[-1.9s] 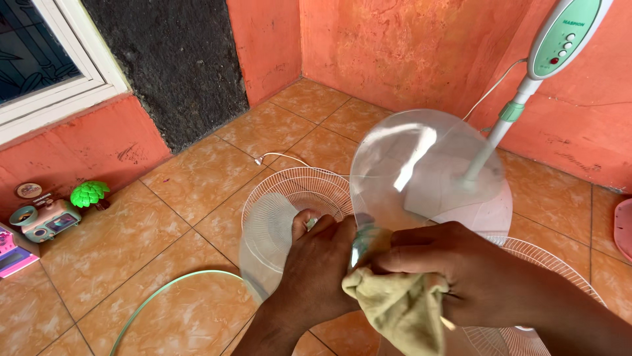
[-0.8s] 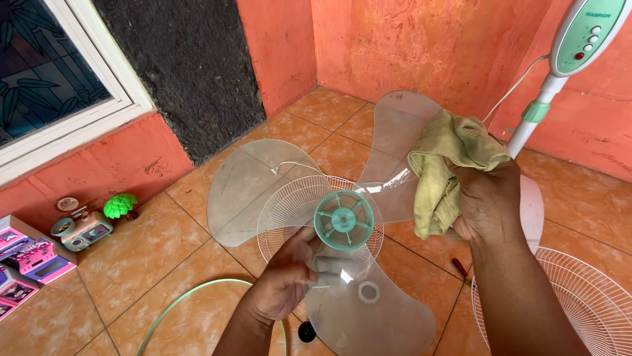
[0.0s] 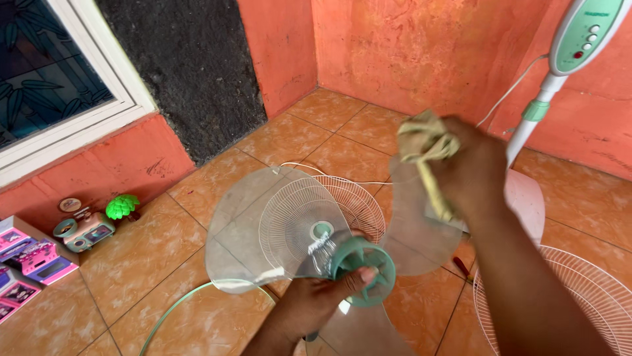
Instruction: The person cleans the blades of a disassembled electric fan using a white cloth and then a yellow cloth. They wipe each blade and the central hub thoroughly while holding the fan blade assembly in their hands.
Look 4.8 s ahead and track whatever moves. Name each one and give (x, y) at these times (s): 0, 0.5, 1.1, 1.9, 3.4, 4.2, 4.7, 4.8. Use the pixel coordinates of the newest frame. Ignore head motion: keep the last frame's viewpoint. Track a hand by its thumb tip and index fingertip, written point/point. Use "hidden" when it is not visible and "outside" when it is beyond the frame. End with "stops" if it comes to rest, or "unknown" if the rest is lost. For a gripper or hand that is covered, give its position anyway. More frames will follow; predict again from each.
translucent fan blade assembly with green hub: (359, 270) (359, 277) (355, 263) (303, 225) (336, 260) (362, 273) (356, 265) (361, 262)
yellow cloth: (428, 153) (436, 187) (397, 163) (370, 222) (368, 253) (468, 163) (472, 157) (499, 153)
left hand: (369, 273)/(365, 243) (373, 276)/(368, 250) (368, 262)/(364, 235) (293, 215)/(305, 202) (344, 252)/(342, 225) (370, 266)/(366, 242) (363, 258)/(361, 237) (368, 261)/(365, 234)
right hand: (424, 151)/(431, 131) (441, 201)/(443, 166) (406, 168)/(406, 131) (376, 233)/(354, 199) (372, 241)/(380, 215) (471, 156)/(479, 148) (481, 155)/(488, 147) (498, 147)/(508, 138)

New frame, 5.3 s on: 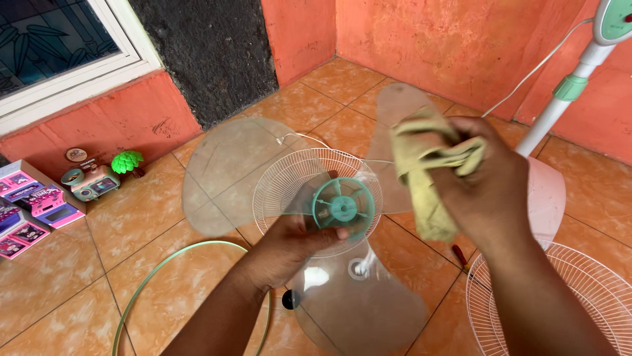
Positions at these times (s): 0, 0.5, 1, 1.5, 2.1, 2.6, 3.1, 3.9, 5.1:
translucent fan blade assembly with green hub: (344, 209) (347, 215) (376, 263) (339, 221) (352, 236) (345, 241) (336, 230) (364, 240) (319, 203)
yellow cloth: (432, 166) (458, 162) (417, 203) (462, 122) (464, 120) (407, 160) (362, 205) (459, 133) (353, 190)
left hand: (344, 232)/(338, 178) (348, 233)/(346, 238) (374, 293)/(361, 199) (337, 202)/(344, 198) (346, 211)/(359, 200) (346, 221)/(354, 212) (349, 212)/(354, 193) (362, 221)/(368, 209) (307, 179)/(330, 175)
right hand: (433, 158)/(443, 127) (458, 143)/(467, 128) (399, 203)/(397, 178) (448, 135)/(472, 97) (477, 116)/(470, 101) (401, 163)/(408, 136) (375, 200)/(387, 169) (460, 131)/(485, 121) (359, 193)/(370, 162)

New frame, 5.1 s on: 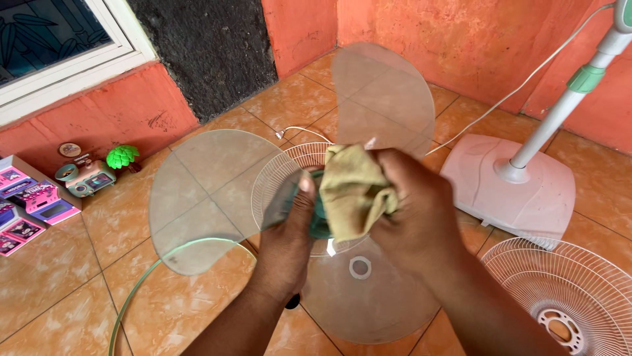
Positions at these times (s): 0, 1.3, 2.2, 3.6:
translucent fan blade assembly with green hub: (318, 205) (321, 198) (317, 184) (339, 194)
yellow cloth: (354, 191) (333, 230) (339, 196) (396, 193)
left hand: (305, 179)/(330, 174) (286, 168)/(332, 170) (283, 162)/(325, 158) (342, 195)/(341, 164)
right hand: (361, 194)/(372, 161) (336, 240)/(309, 214) (348, 244)/(360, 146) (380, 199)/(398, 170)

